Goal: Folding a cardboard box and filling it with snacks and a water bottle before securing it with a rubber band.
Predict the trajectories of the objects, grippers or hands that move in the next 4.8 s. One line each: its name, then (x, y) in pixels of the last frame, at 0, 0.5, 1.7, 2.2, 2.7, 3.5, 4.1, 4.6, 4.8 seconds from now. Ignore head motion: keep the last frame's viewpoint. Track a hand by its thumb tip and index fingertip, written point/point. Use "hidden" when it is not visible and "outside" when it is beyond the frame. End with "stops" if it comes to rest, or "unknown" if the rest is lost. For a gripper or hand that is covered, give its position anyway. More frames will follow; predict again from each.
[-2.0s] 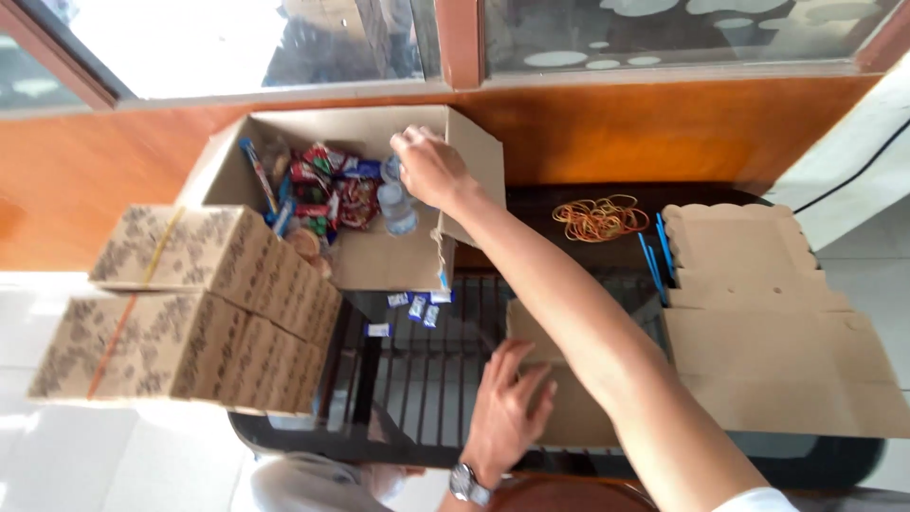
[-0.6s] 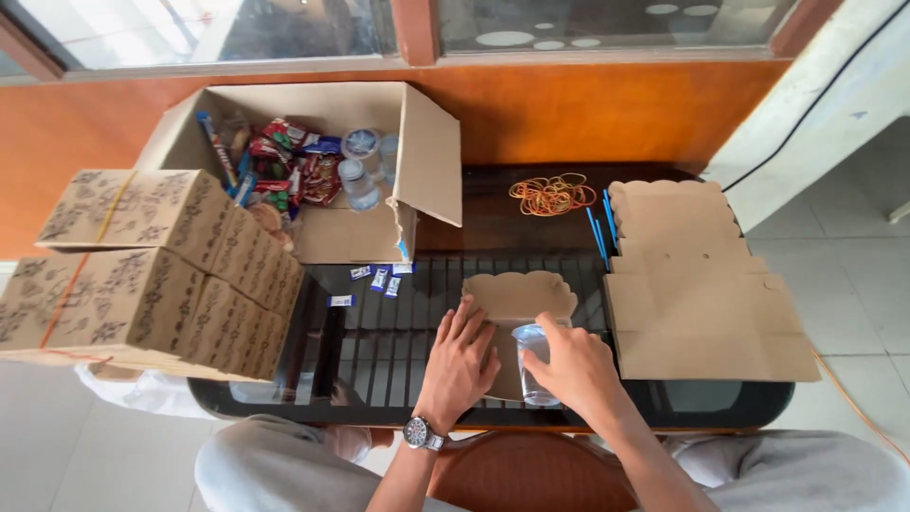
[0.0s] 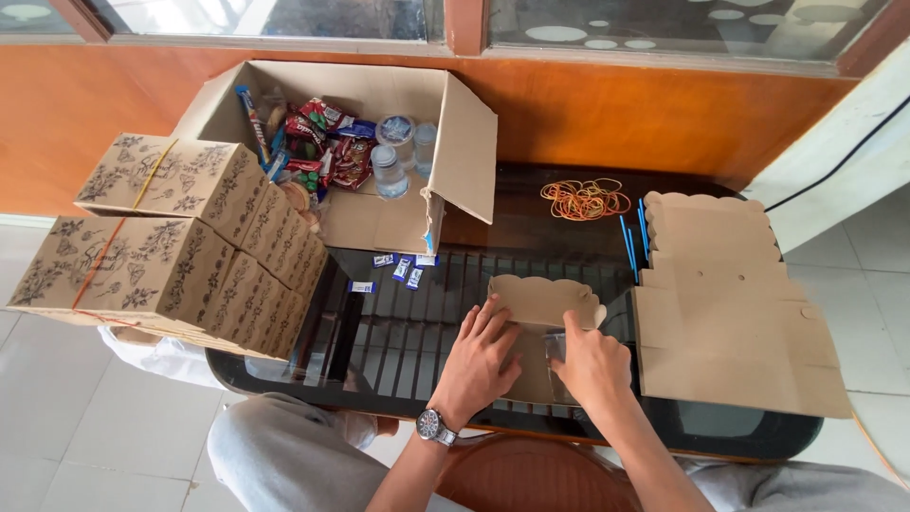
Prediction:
round pastry in clear wrapper: (293, 196) (293, 193) (549, 382) (528, 369) (521, 370) (516, 350) hidden hidden hidden
red Pilus snack packet: (303, 176) (303, 176) (303, 176) (303, 176) (303, 176) (301, 147) (524, 346) (537, 366) (522, 369)
left hand: (519, 357)/(519, 330) (335, 215)/(317, 201) (518, 371)/(501, 353) (500, 379)/(499, 356) (455, 319)/(466, 322) (324, 156)/(317, 138) (559, 385)/(558, 392) (500, 359)/(499, 339) (502, 356)/(501, 333)
right hand: (553, 366)/(573, 324) (562, 362)/(569, 328) (549, 360)/(542, 345) (534, 362)/(548, 354) (537, 398)/(552, 387) (517, 368)/(521, 358) (546, 357)/(541, 337) (553, 365)/(558, 338) (538, 364)/(539, 359)

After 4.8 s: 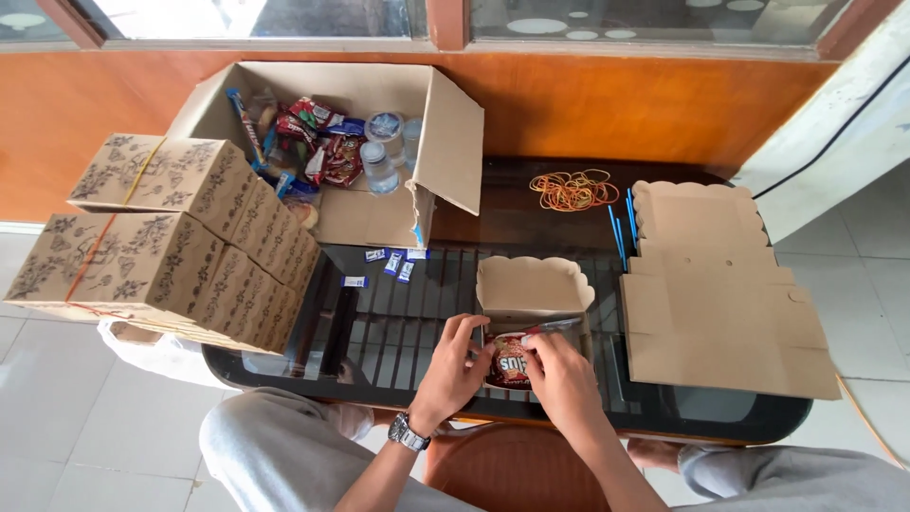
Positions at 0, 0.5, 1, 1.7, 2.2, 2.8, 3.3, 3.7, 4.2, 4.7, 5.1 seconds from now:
floral-printed kraft snack box: (532, 321) (532, 325) (532, 325) (532, 325) (534, 327) (536, 326) (534, 326) (537, 317) (540, 341) (540, 354) (538, 353)
clear plastic water cup: (567, 336) (567, 336) (563, 358) (567, 352) (567, 352) (567, 352) (567, 352) (567, 352) (567, 352) hidden hidden
red Pilus snack packet: (512, 360) (506, 360) (533, 372) (521, 355) (515, 362) (515, 362) (515, 362) (515, 362) (515, 362) hidden hidden
small blue-and-white candy packet: (354, 282) (426, 310) (530, 352) (519, 358) (511, 362) (511, 362) (511, 362) (511, 362) (511, 362) hidden hidden
blue drinking straw: (616, 233) (616, 233) (616, 233) (616, 233) (616, 233) (608, 220) (543, 315) (531, 349) (549, 363) hidden hidden
left hand: (491, 347)/(490, 325) (359, 305)/(367, 282) (528, 360)/(539, 333) (514, 362)/(518, 353) (500, 339)/(498, 317) (487, 323)/(484, 306) (480, 301)/(475, 288) (486, 306)/(481, 282) (477, 322)/(482, 299) (467, 352)/(492, 331) (500, 366)/(486, 338)
right hand: (528, 355)/(529, 349) (507, 374)/(505, 353) (568, 341)/(566, 327) (526, 365)/(524, 365) (591, 257)/(591, 251) (613, 230)/(619, 232) (551, 321)/(548, 323) (542, 349)/(543, 346) (590, 330)/(605, 306) (619, 356)/(592, 327) (591, 378)/(600, 345)

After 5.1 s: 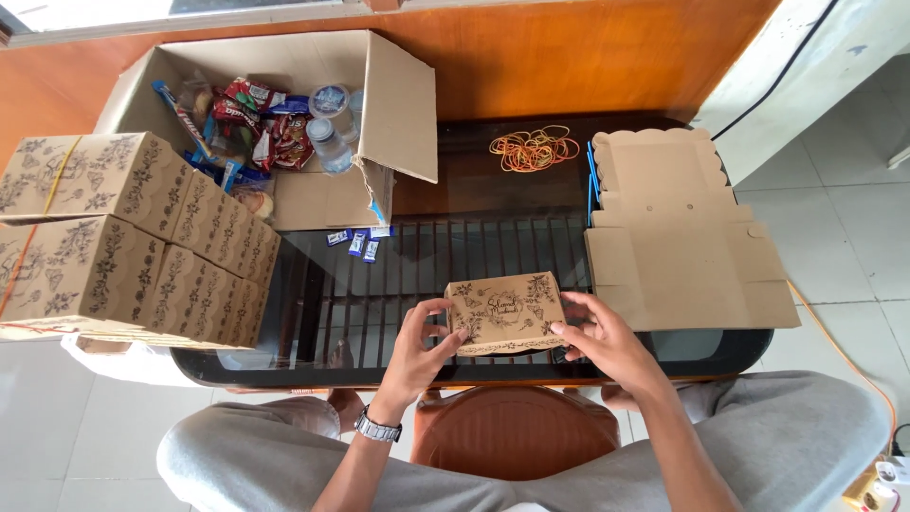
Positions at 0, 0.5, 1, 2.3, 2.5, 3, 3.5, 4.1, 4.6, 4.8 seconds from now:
yellow rubber band: hidden hidden hidden hidden hidden hidden (534, 143) (507, 274) (542, 355) (544, 365)
left hand: (465, 330)/(451, 305) (457, 325)/(439, 307) (465, 320)/(445, 307) (458, 329)/(441, 315) (462, 326)/(471, 283) (500, 324)/(491, 287) (502, 316)/(491, 282) (509, 273)/(512, 266) (502, 341)/(481, 374) (498, 363)/(500, 300)
right hand: (555, 331)/(565, 299) (554, 324)/(566, 298) (549, 319)/(560, 299) (544, 328)/(562, 304) (545, 328)/(555, 276) (544, 205)/(552, 204) (538, 138)/(534, 139) (516, 285)/(510, 285) (656, 337)/(660, 366) (574, 384)/(614, 412)

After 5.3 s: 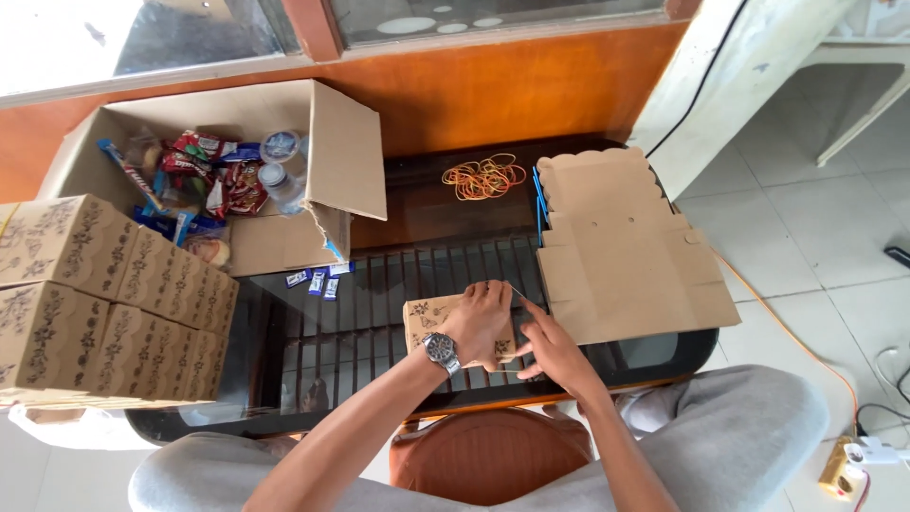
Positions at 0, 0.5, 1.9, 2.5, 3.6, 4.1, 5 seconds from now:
yellow rubber band: (512, 330) (513, 327) (476, 315) (476, 315) (444, 324) stops
left hand: (489, 368)/(503, 290) (487, 373)/(509, 289) (451, 359)/(471, 273) (446, 363)/(442, 281) (428, 313)/(434, 288) (441, 297)/(455, 281) (440, 290)/(448, 291)
right hand: (524, 322)/(522, 302) (509, 310)/(513, 287) (492, 323)/(494, 314) (482, 314)/(500, 304) (492, 317)/(495, 286) stops

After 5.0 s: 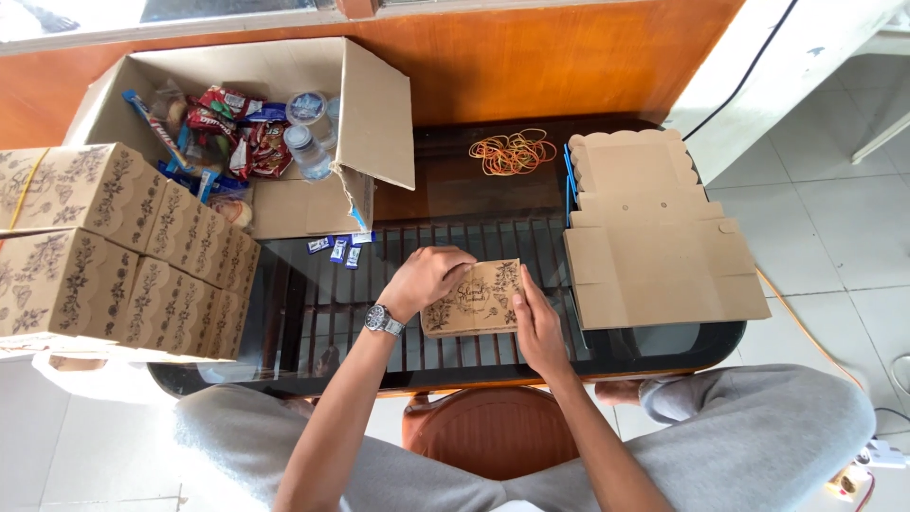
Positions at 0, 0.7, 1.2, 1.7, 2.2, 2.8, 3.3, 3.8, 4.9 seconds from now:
floral-printed kraft snack box: (472, 299) (469, 311) (474, 306) (476, 307) (343, 267) outside outside outside outside
yellow rubber band: (471, 299) (471, 311) (474, 308) (475, 305) (353, 260) outside outside outside outside
left hand: (469, 265)/(476, 266) (455, 283)/(462, 281) (454, 262)/(456, 258) (446, 321)/(431, 305) (298, 272)/(289, 251) outside outside outside (14, 257)/(26, 253)
right hand: (521, 293)/(522, 261) (525, 295)/(519, 268) (530, 298)/(527, 272) (529, 302)/(522, 283) (400, 276)/(412, 239) (23, 208)/(44, 120) (18, 235)/outside (45, 225)/(54, 153) (340, 353)/(329, 357)

